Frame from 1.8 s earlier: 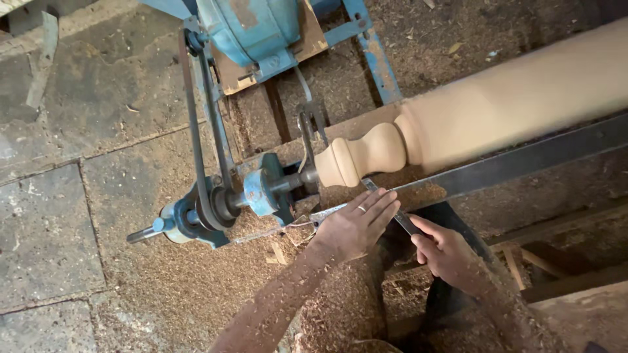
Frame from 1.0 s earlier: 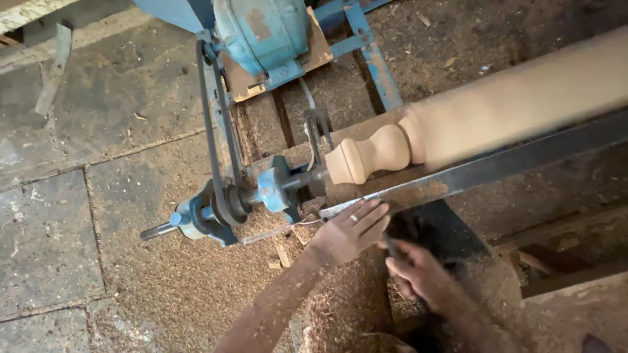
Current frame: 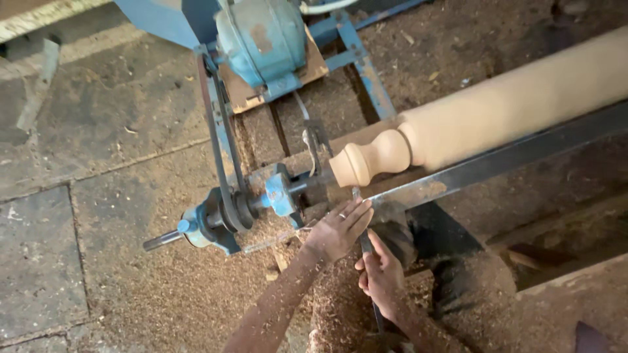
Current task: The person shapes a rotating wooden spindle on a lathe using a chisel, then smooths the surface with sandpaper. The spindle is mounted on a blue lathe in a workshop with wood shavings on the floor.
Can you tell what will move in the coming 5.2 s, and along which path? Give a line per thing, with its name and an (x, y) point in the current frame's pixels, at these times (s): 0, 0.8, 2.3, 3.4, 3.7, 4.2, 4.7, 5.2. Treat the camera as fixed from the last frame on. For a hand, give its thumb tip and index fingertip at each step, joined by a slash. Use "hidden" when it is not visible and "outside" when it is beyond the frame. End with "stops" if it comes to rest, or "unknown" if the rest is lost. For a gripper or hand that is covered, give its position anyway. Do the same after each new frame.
narrow metal chisel: (367, 250) (546, 334) (546, 334) (546, 334) (546, 334) (546, 334) hidden hidden
wide flat chisel with wooden handle: hidden outside outside outside outside (565, 257) (455, 207) (463, 183)
reddish sandpaper strip: hidden (503, 271) (392, 272) (355, 264) (531, 306) hidden hidden hidden
left hand: (356, 233)/(370, 209) (348, 236)/(348, 243) (341, 169)/(330, 157) (363, 144)/(368, 141) (360, 168)/(361, 157) (339, 236)/(334, 225) (380, 227)/(398, 205) (388, 216)/(404, 188)
right hand: (366, 254)/(369, 233) (506, 290)/(500, 282) (385, 250)/(387, 236) (351, 215)/(349, 207) (530, 332)/(529, 319) (507, 310)/(507, 297) (450, 237)/(436, 256) (456, 218)/(447, 201)

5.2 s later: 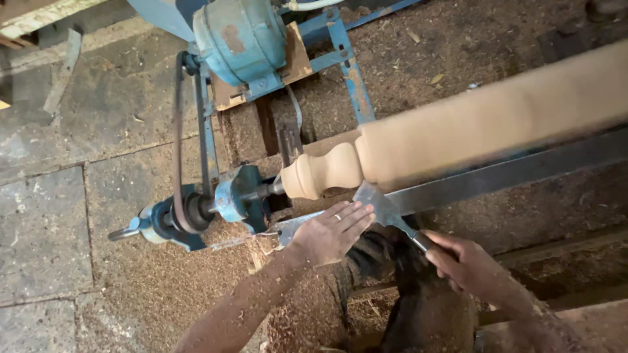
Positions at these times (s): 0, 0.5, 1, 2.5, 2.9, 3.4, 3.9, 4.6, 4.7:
wide flat chisel with wooden handle: (409, 231) (412, 233) (400, 237) (366, 249) (353, 251) (382, 254) (378, 248) (363, 253) (380, 254)
left hand: (353, 243)/(371, 216) (354, 242)/(373, 214) (354, 234)/(366, 216) (346, 226)/(347, 217) (342, 224)/(345, 212) (345, 233)/(351, 217) (345, 232)/(348, 219) (347, 233)/(348, 211) (353, 247)/(359, 220)
right hand: (427, 256)/(426, 233) (426, 263)/(425, 233) (417, 278)/(419, 241) (352, 290)/(371, 257) (331, 288)/(360, 260) (374, 292)/(393, 255) (374, 295)/(391, 257) (350, 304)/(363, 264) (395, 295)/(368, 276)

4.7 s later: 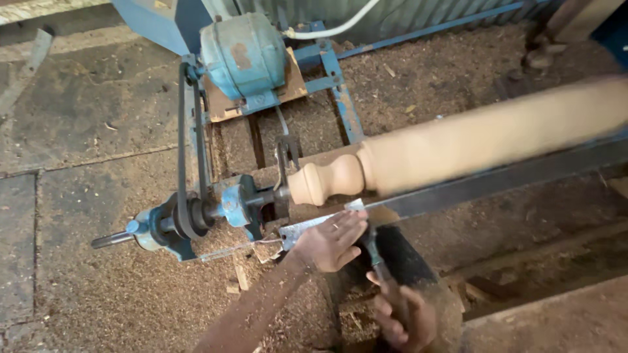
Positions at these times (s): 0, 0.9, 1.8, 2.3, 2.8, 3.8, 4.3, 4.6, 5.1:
wide flat chisel with wooden handle: (375, 256) (379, 252) (355, 256) (380, 253) (369, 256) outside hidden hidden hidden
reddish sandpaper strip: hidden hidden hidden hidden hidden outside (458, 313) (338, 209) (358, 184)
left hand: (355, 246)/(360, 221) (358, 237)/(362, 217) (351, 231)/(351, 214) (356, 247)/(361, 218) (354, 238)/(355, 219) (358, 242)/(363, 228) (338, 232)/(338, 222) (334, 180)/(327, 176) (353, 164)/(349, 158)
right hand: (398, 286)/(369, 274) (385, 282)/(385, 254) (346, 286)/(355, 261) (383, 284)/(386, 260) (366, 287)/(373, 262) outside (429, 293)/(429, 284) (352, 244)/(353, 217) (353, 218)/(368, 194)

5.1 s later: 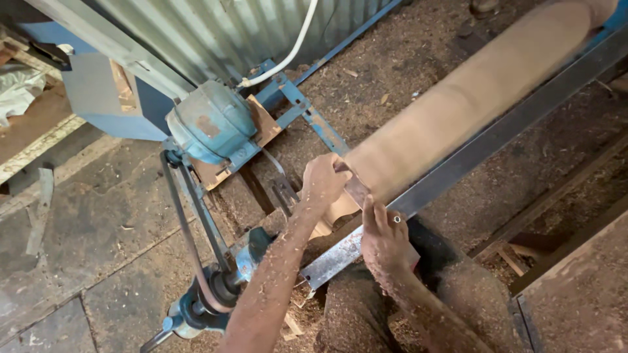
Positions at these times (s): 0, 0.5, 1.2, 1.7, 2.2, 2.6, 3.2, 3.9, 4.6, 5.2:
reddish sandpaper strip: (359, 192) (360, 191) (354, 200) (366, 201) (366, 202) (366, 202) (361, 198) (346, 200) (350, 191) (361, 211)
left hand: (348, 175)/(342, 171) (350, 172)/(342, 167) (340, 178)/(336, 174) (345, 180)/(346, 175) (349, 181)/(348, 177) (355, 181)/(351, 178) (353, 184)/(354, 177) (326, 178)/(322, 172) (335, 167)/(337, 159) (339, 191)/(338, 181)
right hand: (369, 225)/(372, 198) (367, 223)/(370, 198) (367, 222)/(363, 201) (364, 207)/(368, 213) (365, 204)/(367, 210) (367, 203)/(369, 206) (365, 209)/(366, 192) (359, 225)/(355, 205) (355, 219)/(361, 193) (358, 224)/(362, 206)

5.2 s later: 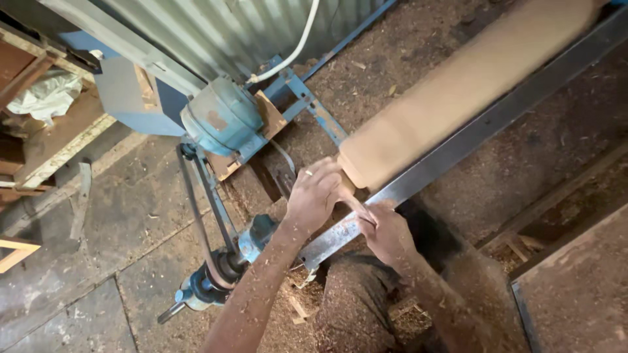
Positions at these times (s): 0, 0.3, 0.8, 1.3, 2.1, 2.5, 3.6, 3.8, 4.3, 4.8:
reddish sandpaper strip: (358, 208) (354, 191) (347, 190) (345, 196) (366, 198) (363, 195) (346, 187) (347, 188) stops
left hand: (338, 188)/(337, 178) (340, 169)/(332, 173) (335, 169)/(336, 168) (334, 179)/(338, 165) (347, 178)/(344, 175) (348, 178)/(344, 176) (339, 168)/(341, 165) (339, 169)/(340, 160) (339, 173)/(342, 160) (342, 171)/(344, 155)
right hand: (357, 221)/(361, 204) (362, 216)/(360, 191) (350, 214)/(358, 192) (355, 225)/(355, 198) (364, 201)/(365, 200) (362, 199)/(363, 196) (351, 218)/(353, 190) (352, 214)/(356, 189) (353, 223)/(354, 196) (356, 220)/(355, 195)

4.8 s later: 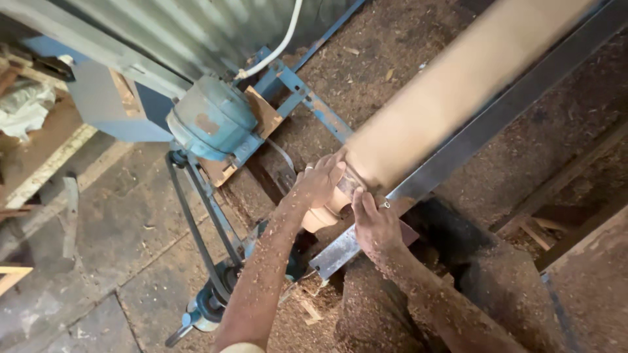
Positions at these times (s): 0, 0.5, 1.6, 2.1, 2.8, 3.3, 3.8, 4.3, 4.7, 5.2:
reddish sandpaper strip: (348, 187) (343, 195) (356, 195) (363, 196) (350, 202) (347, 202) (354, 199) (354, 197) (359, 194) (352, 197)
left hand: (343, 166)/(343, 148) (340, 176)/(337, 154) (337, 178)/(336, 178) (346, 173)/(347, 174) (334, 188)/(330, 182) (338, 198)/(329, 188) (337, 194)/(332, 183) (337, 182)/(336, 173) (342, 167)/(342, 167) (338, 179)/(341, 150)
right hand: (363, 216)/(359, 190) (359, 221)/(355, 195) (353, 197)/(361, 202) (355, 196)/(364, 202) (346, 204)/(358, 208) (342, 203)/(350, 203) (345, 196)/(350, 195) (349, 195)/(349, 191) (355, 192)/(367, 198) (348, 197)/(349, 192)

